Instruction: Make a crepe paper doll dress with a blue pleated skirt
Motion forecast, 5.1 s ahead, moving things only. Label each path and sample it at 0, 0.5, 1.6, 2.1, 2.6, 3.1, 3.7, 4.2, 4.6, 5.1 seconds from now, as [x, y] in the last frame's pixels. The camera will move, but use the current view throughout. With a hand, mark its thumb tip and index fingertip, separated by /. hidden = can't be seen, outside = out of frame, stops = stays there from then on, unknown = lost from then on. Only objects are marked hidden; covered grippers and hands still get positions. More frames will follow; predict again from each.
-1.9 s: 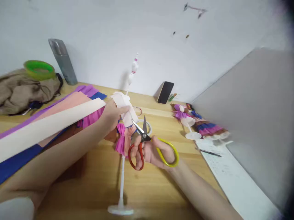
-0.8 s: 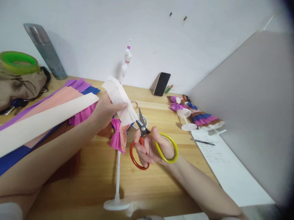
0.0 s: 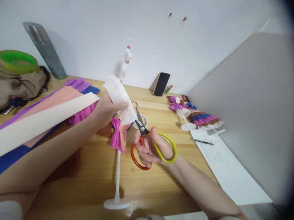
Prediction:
pale white crepe paper piece: [119, 100] [120, 101] [119, 99] [119, 97] [119, 97] [120, 99] [121, 103] [122, 104] stops
left hand: [132, 105]/[125, 91] [133, 106]/[127, 94] [130, 104]/[125, 87] [130, 104]/[124, 86] [130, 103]/[124, 85] [129, 101]/[125, 88] [133, 109]/[128, 88] [133, 111]/[129, 90] stops

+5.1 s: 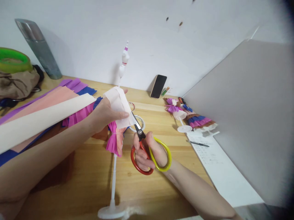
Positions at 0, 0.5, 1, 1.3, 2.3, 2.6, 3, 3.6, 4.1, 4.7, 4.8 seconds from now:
pale white crepe paper piece: [119, 107] [122, 111] [122, 110] [122, 110] [121, 112] [121, 111] [121, 112] [122, 111] [123, 112] [121, 110] [121, 109]
left hand: [132, 115]/[128, 92] [133, 119]/[131, 95] [134, 119]/[132, 93] [134, 119]/[132, 92] [131, 110]/[129, 99] [131, 111]/[129, 98] stops

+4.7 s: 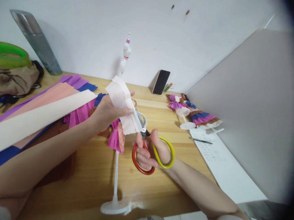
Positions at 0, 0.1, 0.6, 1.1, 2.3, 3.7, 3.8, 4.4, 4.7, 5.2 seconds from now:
pale white crepe paper piece: [123, 106] [123, 105] [123, 113] [122, 109] [125, 110] [125, 112] [126, 112] [125, 112] [126, 114] [127, 114]
narrow white crepe paper strip: hidden hidden hidden hidden [133, 109] [134, 111] [134, 111] [134, 111] [134, 113] [136, 115]
left hand: [136, 111]/[134, 94] [136, 110]/[134, 94] [133, 105]/[133, 99] [133, 108]/[130, 94] [137, 113]/[136, 95] [137, 111]/[134, 97] [138, 112]/[134, 96] [135, 109]/[133, 95] [137, 112]/[135, 99] [139, 115]/[138, 100]
right hand: [154, 129]/[142, 148] [154, 129]/[143, 147] [151, 132]/[140, 148] [152, 130]/[138, 147] [153, 129]/[141, 149] [152, 130]/[143, 154] [153, 130]/[143, 154] [151, 132]/[140, 151] [153, 130]/[143, 153] [154, 128]/[147, 154]

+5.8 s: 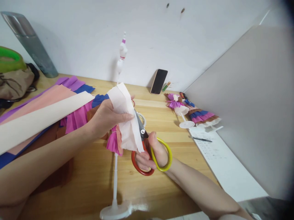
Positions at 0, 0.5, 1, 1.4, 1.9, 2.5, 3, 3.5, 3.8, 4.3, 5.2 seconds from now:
pale white crepe paper piece: [125, 117] [125, 119] [125, 120] [122, 117] [124, 119] [124, 121] [123, 122] [123, 124] [122, 124] [122, 129] [123, 129]
narrow white crepe paper strip: [134, 117] [135, 120] [134, 120] [132, 121] [137, 124] [134, 124] [135, 129] [134, 128] [133, 128] [137, 135] [135, 133]
left hand: [136, 117]/[134, 99] [138, 120]/[138, 101] [137, 119]/[137, 102] [133, 111]/[132, 103] [136, 115]/[135, 101] [135, 114]/[133, 101] [136, 119]/[136, 102] [135, 120]/[135, 103] [135, 112]/[133, 105] [136, 117]/[136, 103] [137, 119]/[137, 102]
right hand: [154, 131]/[147, 157] [154, 129]/[147, 158] [150, 132]/[146, 157] [149, 136]/[141, 154] [153, 133]/[136, 148] [153, 132]/[140, 148] [154, 132]/[145, 159] [150, 134]/[143, 157] [148, 136]/[141, 156] [153, 134]/[142, 158] [152, 134]/[141, 156]

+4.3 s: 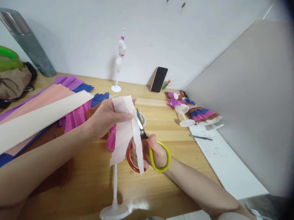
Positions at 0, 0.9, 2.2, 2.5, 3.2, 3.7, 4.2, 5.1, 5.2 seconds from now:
scissors with red and yellow handles: [144, 137] [144, 137] [145, 135] [144, 133] [143, 134] [144, 135] [145, 135] [151, 127] [154, 124]
pale white crepe paper piece: [122, 128] [123, 128] [124, 132] [125, 132] [124, 135] [123, 135] [122, 135] [122, 135] [122, 132]
narrow white crepe paper strip: [136, 134] [135, 133] [135, 135] [135, 133] [132, 137] [131, 137] [129, 138] [128, 138] [128, 135]
left hand: [135, 116]/[136, 102] [136, 118]/[137, 101] [139, 124]/[142, 110] [138, 125]/[141, 118] [137, 116]/[134, 119] [137, 116]/[132, 120] [137, 115]/[132, 120] [136, 115]/[130, 120] [135, 111]/[128, 116]
right hand: [153, 133]/[142, 158] [152, 133]/[141, 156] [153, 130]/[142, 147] [151, 131]/[141, 148] [148, 132]/[137, 145] [151, 131]/[138, 145] [153, 129]/[139, 145] [151, 125]/[144, 135] [142, 127]/[146, 129]

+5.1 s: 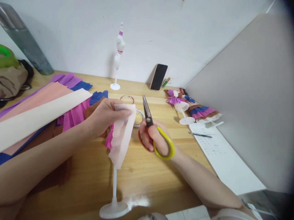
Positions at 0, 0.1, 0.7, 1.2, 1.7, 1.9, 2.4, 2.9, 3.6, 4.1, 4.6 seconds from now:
scissors with red and yellow handles: [150, 125] [153, 121] [150, 120] stops
pale white crepe paper piece: [120, 133] [120, 129] [96, 118] hidden [83, 100] [79, 96] [95, 91] [55, 99] [60, 97] stops
narrow white crepe paper strip: [127, 136] [127, 133] [119, 116] [97, 93] [108, 95] [107, 89] [117, 83] [125, 107] [129, 118] [137, 102] [132, 100]
left hand: [135, 113]/[128, 117] [134, 109]/[127, 114] [118, 89]/[115, 95] [87, 60]/[81, 68] [96, 70]/[87, 79] [88, 65]/[84, 75] [82, 60]/[79, 69] [63, 86]/[50, 76] [131, 105]/[128, 118] [126, 108]/[122, 101] [122, 104]/[123, 103]
right hand: [150, 123]/[143, 133] [142, 125]/[146, 127] [146, 123]/[151, 117] [154, 117]/[149, 115] [113, 123]/[113, 119] [120, 112]/[127, 119] [131, 103]/[132, 111] [129, 112]/[134, 121] [133, 121]/[138, 129] [138, 104]/[136, 97] [138, 101]/[138, 99]

